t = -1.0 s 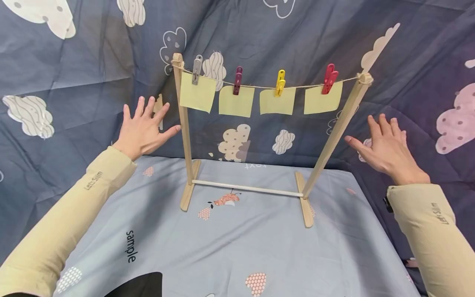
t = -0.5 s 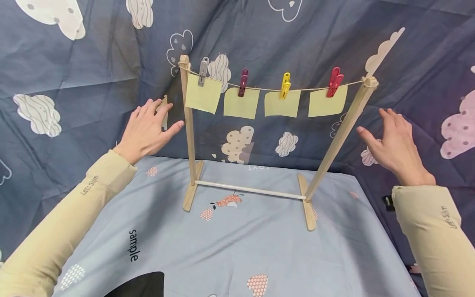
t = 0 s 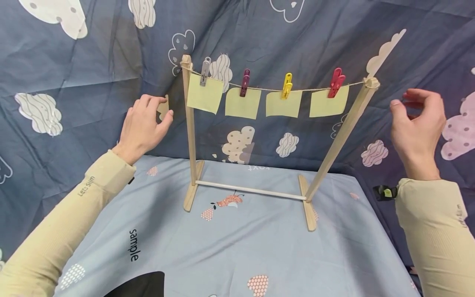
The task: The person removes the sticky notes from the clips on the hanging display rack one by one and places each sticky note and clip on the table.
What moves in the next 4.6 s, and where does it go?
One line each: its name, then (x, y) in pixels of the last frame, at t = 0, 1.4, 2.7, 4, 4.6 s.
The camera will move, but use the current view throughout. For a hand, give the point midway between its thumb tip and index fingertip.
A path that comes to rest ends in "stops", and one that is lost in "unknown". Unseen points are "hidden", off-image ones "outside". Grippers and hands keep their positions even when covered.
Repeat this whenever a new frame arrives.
left hand: (175, 107) (203, 116) (210, 112) stops
right hand: (410, 94) (298, 50) (218, 62) (211, 59) (209, 60)

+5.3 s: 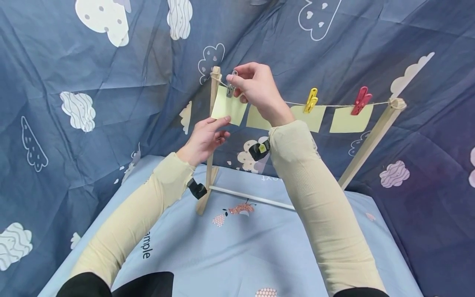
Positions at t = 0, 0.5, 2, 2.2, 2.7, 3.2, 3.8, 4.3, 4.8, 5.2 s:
gray clothespin: (232, 85) (231, 85) (233, 82) (233, 80) (234, 77) (233, 75) (236, 76) (241, 85) (255, 103) (280, 119)
yellow sticky note: (229, 107) (228, 107) (228, 106) (228, 106) (229, 106) (227, 105) (227, 106) (227, 111) (228, 119) (230, 129)
left hand: (237, 118) (236, 118) (236, 119) (236, 119) (236, 119) (234, 118) (234, 117) (234, 120) (231, 127) (233, 135)
right hand: (238, 74) (239, 75) (240, 70) (240, 67) (242, 64) (242, 63) (247, 63) (255, 79) (270, 98) (293, 119)

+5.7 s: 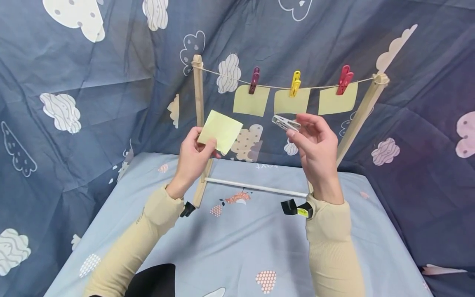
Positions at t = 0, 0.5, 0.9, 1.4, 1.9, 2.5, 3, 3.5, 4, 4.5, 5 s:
gray clothespin: (286, 124) (301, 143) (306, 156) (308, 171) (309, 179) (309, 188) (303, 196) (299, 203) (296, 207) stops
yellow sticky note: (220, 132) (223, 143) (222, 149) (221, 159) (222, 167) (222, 172) (222, 180) (223, 188) (225, 196) (225, 201) (226, 202)
left hand: (222, 137) (226, 148) (225, 154) (224, 163) (225, 172) (225, 177) (224, 185) (226, 192) (226, 195) (225, 196) (231, 204)
right hand: (299, 124) (313, 144) (315, 156) (315, 170) (314, 180) (315, 190) (310, 198) (307, 204) (304, 208) (303, 211) (304, 212)

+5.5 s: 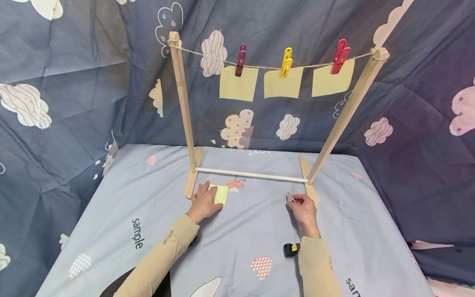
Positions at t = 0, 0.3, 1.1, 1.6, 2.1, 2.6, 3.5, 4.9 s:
gray clothespin: (289, 198) (290, 199) (287, 201) (287, 202) (286, 203) (287, 208) stops
left hand: (228, 197) (227, 196) (227, 196) (227, 196) (226, 196) (226, 197) (225, 178) (222, 107)
right hand: (298, 200) (297, 201) (296, 202) (296, 202) (297, 201) (301, 193) (307, 165) (269, 72)

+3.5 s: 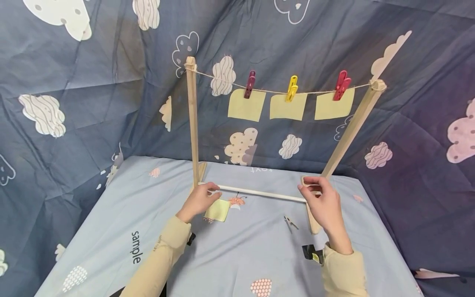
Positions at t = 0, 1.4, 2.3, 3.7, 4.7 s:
left hand: (228, 192) (229, 123) (240, 112) (246, 113) (246, 113)
right hand: (310, 182) (276, 95) (263, 78) (258, 78) (257, 81)

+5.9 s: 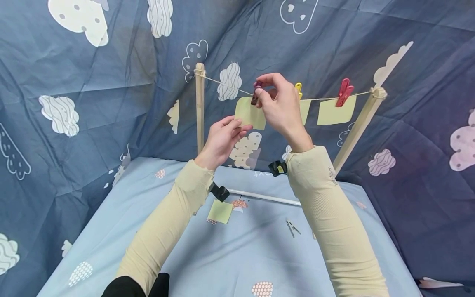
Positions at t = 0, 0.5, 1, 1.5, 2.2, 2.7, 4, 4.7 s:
purple clothespin: (256, 92) (257, 91) (258, 88) (259, 85) (262, 83) (264, 82) (268, 86) (275, 93)
right hand: (265, 84) (266, 83) (267, 80) (268, 77) (272, 75) (274, 75) (278, 76) (286, 85)

